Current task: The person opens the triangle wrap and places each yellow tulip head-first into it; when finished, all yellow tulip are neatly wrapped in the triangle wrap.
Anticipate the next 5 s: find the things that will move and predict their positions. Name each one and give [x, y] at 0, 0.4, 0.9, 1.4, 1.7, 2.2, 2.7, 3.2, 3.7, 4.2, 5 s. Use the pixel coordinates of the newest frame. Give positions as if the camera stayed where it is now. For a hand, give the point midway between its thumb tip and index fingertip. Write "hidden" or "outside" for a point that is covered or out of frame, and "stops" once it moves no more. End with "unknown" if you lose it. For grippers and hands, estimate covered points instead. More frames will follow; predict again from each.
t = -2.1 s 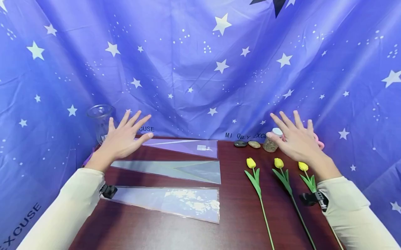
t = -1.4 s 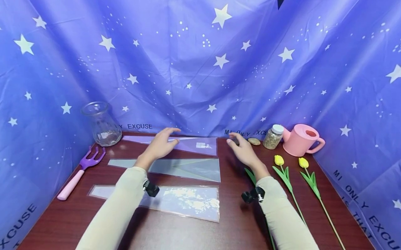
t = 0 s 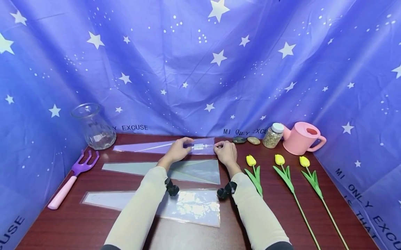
left hand: [195, 145] [195, 145] [201, 143] stops
right hand: [217, 147] [217, 144] [217, 143] [215, 142] [215, 142] [215, 142] [230, 140] [264, 176] [266, 200] stops

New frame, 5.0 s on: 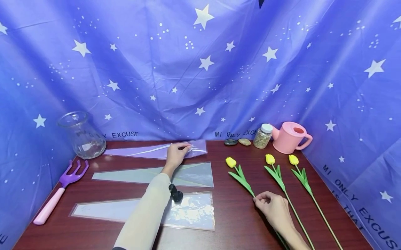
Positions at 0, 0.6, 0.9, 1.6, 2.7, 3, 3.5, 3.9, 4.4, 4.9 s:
yellow tulip: [252, 193] [248, 169] [248, 154] [252, 133] [219, 141] [216, 143] [212, 150] stops
right hand: [259, 201] [249, 177] [249, 157] [249, 134] [216, 143] [212, 145] [211, 151] [225, 145] [241, 141] [240, 147]

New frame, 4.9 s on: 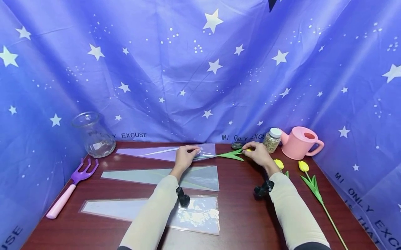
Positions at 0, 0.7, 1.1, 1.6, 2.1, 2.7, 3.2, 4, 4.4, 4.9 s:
yellow tulip: [219, 156] [220, 157] [219, 156] [208, 155] [197, 156] [196, 158] stops
right hand: [247, 151] [247, 156] [244, 154] [233, 154] [220, 155] [221, 155] [228, 157] [225, 155] [219, 155] [215, 155]

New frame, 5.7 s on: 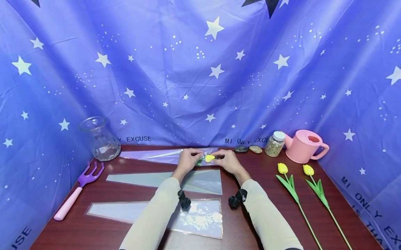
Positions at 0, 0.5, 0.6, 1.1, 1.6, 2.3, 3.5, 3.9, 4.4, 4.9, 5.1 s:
yellow tulip: [198, 162] [199, 162] [200, 162] [188, 159] stops
left hand: [206, 154] [206, 154] [207, 153] [205, 156] [206, 172] [208, 176] [211, 179] [216, 178] [215, 180] stops
right hand: [213, 159] [216, 159] [218, 158] [228, 163] [225, 181] [221, 183] [222, 176] [221, 179] stops

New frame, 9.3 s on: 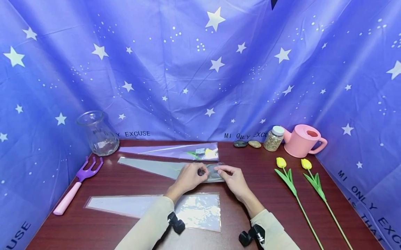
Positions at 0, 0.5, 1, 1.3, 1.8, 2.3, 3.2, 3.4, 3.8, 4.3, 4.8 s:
gray-green triangular flower sleeve: [170, 169] [166, 175] stops
yellow tulip: [296, 194] [296, 194] [296, 194] [296, 194] [296, 194] [294, 200] [293, 202] [289, 199] [277, 181] [265, 162] [265, 157]
right hand: [219, 170] [223, 170] [259, 167] [286, 177] [303, 196] [301, 200] [299, 202] [296, 198] [287, 175] [274, 159] [270, 154]

